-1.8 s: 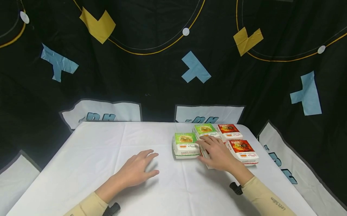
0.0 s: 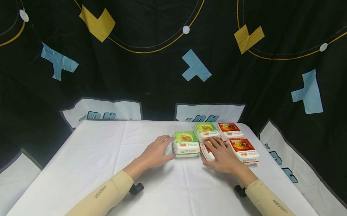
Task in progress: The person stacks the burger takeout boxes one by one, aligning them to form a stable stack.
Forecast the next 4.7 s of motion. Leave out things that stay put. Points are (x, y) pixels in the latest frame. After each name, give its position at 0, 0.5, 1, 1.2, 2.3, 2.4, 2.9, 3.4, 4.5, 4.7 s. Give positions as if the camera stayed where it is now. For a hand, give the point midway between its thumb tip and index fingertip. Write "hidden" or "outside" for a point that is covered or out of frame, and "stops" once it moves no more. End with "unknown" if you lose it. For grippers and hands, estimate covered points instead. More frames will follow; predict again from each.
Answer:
green and white burger box: (187, 143) (187, 143) (186, 143) (187, 144) (186, 144) (186, 145) (182, 145) (177, 145) (169, 144) (168, 145)
left hand: (171, 146) (175, 140) (181, 141) (182, 141) (182, 143) (181, 144) (177, 144) (172, 144) (164, 144) (163, 144)

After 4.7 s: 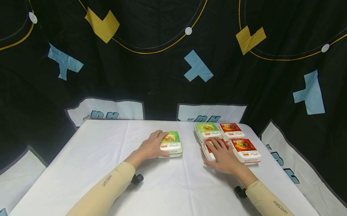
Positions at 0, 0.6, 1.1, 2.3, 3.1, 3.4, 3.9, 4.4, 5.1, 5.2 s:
red and white burger box: (217, 152) (217, 152) (218, 152) (216, 153) (213, 153) (210, 152) (206, 152) (202, 149) (195, 146) (194, 145)

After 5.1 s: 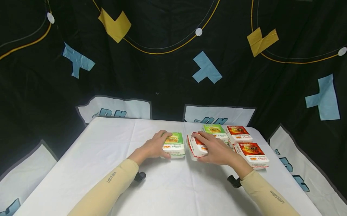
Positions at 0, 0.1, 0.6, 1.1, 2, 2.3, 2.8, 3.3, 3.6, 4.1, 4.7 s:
red and white burger box: (201, 147) (200, 146) (196, 142) (192, 140) (188, 136) (187, 137) (186, 137) (185, 137) (184, 137) (182, 136) (177, 135)
right hand: (190, 146) (188, 146) (185, 142) (181, 141) (177, 138) (177, 139) (177, 140) (177, 139) (176, 138) (173, 137) (169, 137)

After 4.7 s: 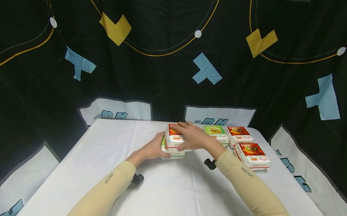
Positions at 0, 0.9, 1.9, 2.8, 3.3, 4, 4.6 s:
left hand: (166, 144) (167, 142) (165, 141) (164, 142) (164, 142) (164, 141) (160, 137)

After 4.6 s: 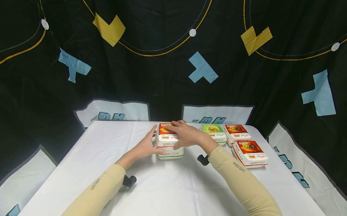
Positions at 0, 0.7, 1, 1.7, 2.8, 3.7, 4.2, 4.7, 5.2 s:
right hand: (164, 138) (164, 137) (164, 138) (165, 138) (185, 137) (205, 142) (213, 145) (221, 147) (226, 149)

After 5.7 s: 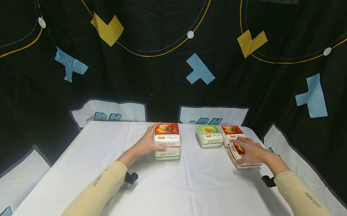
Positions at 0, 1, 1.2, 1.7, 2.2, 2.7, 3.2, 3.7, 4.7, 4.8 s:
red and white burger box: (246, 155) (246, 156) (245, 156) (245, 157) (243, 157) (240, 155) (234, 152) (228, 148) (216, 141) (215, 139)
right hand: (227, 151) (232, 156) (232, 156) (232, 155) (230, 155) (227, 153) (222, 151) (217, 147) (206, 138) (205, 138)

